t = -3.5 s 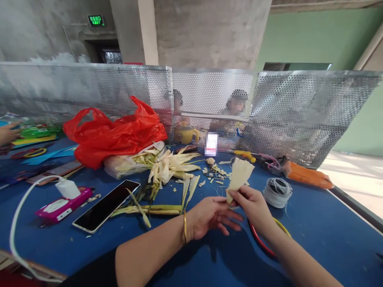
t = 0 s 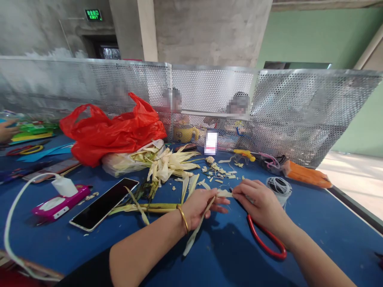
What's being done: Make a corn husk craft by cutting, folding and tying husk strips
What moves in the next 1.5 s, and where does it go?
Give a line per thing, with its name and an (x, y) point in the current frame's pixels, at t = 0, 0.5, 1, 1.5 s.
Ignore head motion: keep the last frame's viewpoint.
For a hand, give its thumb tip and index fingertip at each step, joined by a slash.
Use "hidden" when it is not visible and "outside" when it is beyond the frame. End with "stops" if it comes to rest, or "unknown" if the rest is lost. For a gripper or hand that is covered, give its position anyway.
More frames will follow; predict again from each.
left hand: (218, 189)/(224, 198) (232, 200)/(231, 213) (229, 194)/(229, 205) (228, 195)/(229, 207)
right hand: (236, 192)/(234, 197) (243, 182)/(241, 182) (231, 194)/(229, 195) (236, 192)/(233, 196)

